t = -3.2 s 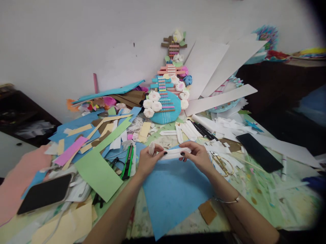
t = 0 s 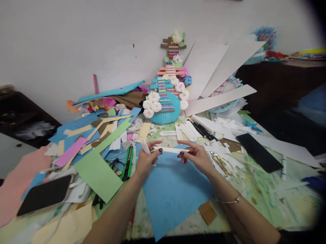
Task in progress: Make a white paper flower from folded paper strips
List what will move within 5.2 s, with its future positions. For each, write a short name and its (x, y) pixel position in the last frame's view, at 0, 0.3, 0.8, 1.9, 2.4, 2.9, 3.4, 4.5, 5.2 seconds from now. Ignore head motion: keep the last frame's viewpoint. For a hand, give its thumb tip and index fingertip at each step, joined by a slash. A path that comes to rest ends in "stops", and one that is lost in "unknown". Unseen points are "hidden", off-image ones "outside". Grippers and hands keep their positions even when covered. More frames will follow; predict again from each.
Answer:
bundle of folded white paper strips: (146, 148) (147, 148) (156, 154) (165, 161) (171, 159) (172, 162) (172, 164) (159, 163) (152, 156)
folded white paper strip: (171, 150) (169, 154) (162, 153) hidden hidden hidden hidden hidden hidden
folded white paper strip: (179, 134) (179, 134) (179, 134) (179, 134) (179, 134) (179, 134) (179, 134) (179, 135) (159, 146)
left hand: (162, 149)/(161, 142) (163, 150)/(161, 145) (151, 146)/(168, 149) (174, 159)/(175, 165) (177, 168)/(179, 170) (180, 173)/(181, 177) (180, 174)/(180, 176) (163, 148)/(156, 159) (159, 145)/(157, 151)
right hand: (181, 153)/(177, 145) (177, 157)/(176, 158) (169, 161)/(167, 163) (178, 155)/(175, 147) (178, 157)/(176, 156) (177, 158)/(177, 158) (177, 158)/(177, 157) (185, 145)/(183, 144) (169, 151)/(168, 153)

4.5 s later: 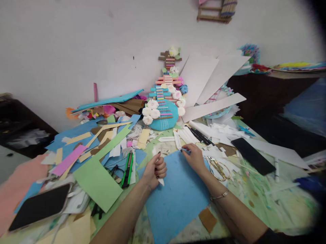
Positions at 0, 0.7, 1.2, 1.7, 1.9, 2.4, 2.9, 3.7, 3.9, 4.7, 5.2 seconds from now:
bundle of folded white paper strips: (158, 168) (152, 162) (147, 159) (146, 157) (146, 156) (144, 154) (143, 154) (152, 155) (151, 156) (146, 156) (141, 152)
folded white paper strip: (178, 140) (159, 152) (155, 152) (157, 153) (157, 153) (155, 152) (153, 152) (162, 156) (163, 156) (163, 155) (165, 153)
folded white paper strip: (167, 139) (167, 139) (167, 139) (167, 139) (167, 139) (165, 139) (161, 133) (163, 152) (164, 152) hidden hidden
left hand: (162, 153)/(156, 165) (158, 150)/(156, 157) (156, 150)/(158, 150) unknown
right hand: (183, 150)/(182, 149) (168, 157)/(167, 159) (170, 152)/(168, 151) (168, 152)/(166, 154) (173, 141)/(170, 141) (173, 138)/(171, 136) (171, 136)/(170, 135) (167, 156)/(168, 156) (167, 155)/(169, 156) (167, 157)/(169, 153) (168, 159)/(167, 157)

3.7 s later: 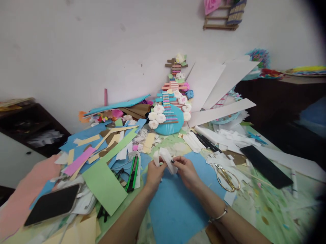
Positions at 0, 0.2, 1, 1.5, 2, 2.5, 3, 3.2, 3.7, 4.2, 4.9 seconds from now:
bundle of folded white paper strips: (157, 161) (157, 161) (152, 161) (146, 157) (144, 156) (149, 159) stops
folded white paper strip: (167, 162) (168, 162) (168, 161) (170, 159) (171, 158) (171, 158) (172, 159) (173, 159) (173, 158) stops
left hand: (170, 161)/(168, 162) (168, 158)/(167, 162) (165, 157)/(161, 159) (157, 152)/(158, 150) (158, 154)/(156, 153) (162, 157)/(163, 157) (164, 158)/(162, 160) (164, 158)/(162, 159) stops
right hand: (172, 162)/(174, 162) (173, 161)/(174, 162) (172, 163)/(174, 159) (173, 166)/(173, 163) (178, 163)/(175, 156) (180, 159)/(177, 157) (181, 159)/(179, 158) (182, 157)/(179, 158) (180, 165)/(177, 153) (181, 162)/(179, 152) (183, 159)/(181, 153)

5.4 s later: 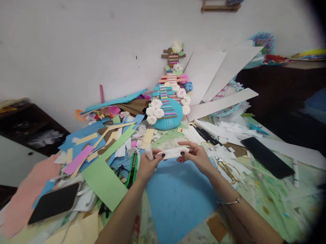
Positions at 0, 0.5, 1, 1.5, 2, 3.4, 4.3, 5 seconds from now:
bundle of folded white paper strips: (149, 154) (150, 154) (150, 154) (146, 156) (146, 153) (159, 158) (172, 166) (171, 163)
left hand: (165, 154)/(163, 154) (165, 156)/(164, 154) (164, 154)/(164, 154) (159, 157)/(162, 155) (162, 152)/(157, 148) (164, 162)/(167, 154) (170, 175)/(176, 170) (171, 168)/(170, 159)
right hand: (181, 153)/(178, 144) (181, 154)/(178, 149) (183, 153)/(181, 152) (188, 154)/(184, 153) (176, 159)/(173, 155) (163, 168)/(168, 174) (173, 167)/(169, 165) (181, 162)/(177, 161)

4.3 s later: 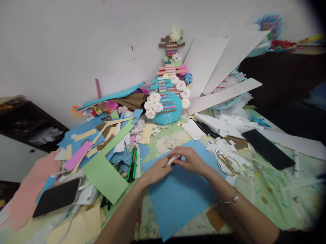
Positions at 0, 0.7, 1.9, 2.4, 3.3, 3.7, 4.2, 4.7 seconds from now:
bundle of folded white paper strips: (172, 160) (171, 157) (170, 157) (169, 157) (171, 157) (170, 149) (166, 148) (171, 152)
left hand: (170, 168)/(176, 163) (170, 162)/(170, 153) (165, 160)/(164, 161) (165, 160)/(165, 162) (169, 159)/(171, 154) (166, 154)/(166, 154) (165, 152)/(165, 152) (168, 157)/(168, 153)
right hand: (173, 161)/(168, 159) (181, 156)/(177, 155) (179, 154)/(175, 154) (178, 154)/(173, 154) (177, 154)/(174, 154) (185, 145)/(180, 138) (177, 153)/(175, 142) (173, 157)/(171, 150)

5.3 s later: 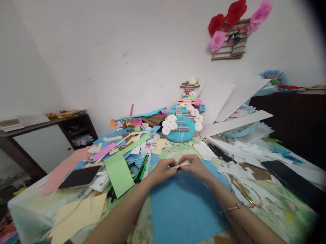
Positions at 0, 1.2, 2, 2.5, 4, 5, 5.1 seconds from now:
bundle of folded white paper strips: (179, 165) (198, 190) (176, 165) (182, 169) (191, 171) (193, 163) (187, 163)
thin white string: hidden (161, 148) (200, 134) (191, 164) hidden hidden hidden
left hand: (176, 170)/(177, 171) (190, 197)/(191, 194) (179, 160)/(181, 162) (185, 167)/(186, 168) (190, 176)/(193, 175) (190, 169)/(189, 173) (189, 167)/(187, 171)
right hand: (181, 168)/(179, 166) (167, 148)/(163, 149) (218, 121)/(223, 122) (195, 167)/(192, 165) (196, 173)/(196, 171) (205, 156)/(202, 158) (208, 157)/(204, 159)

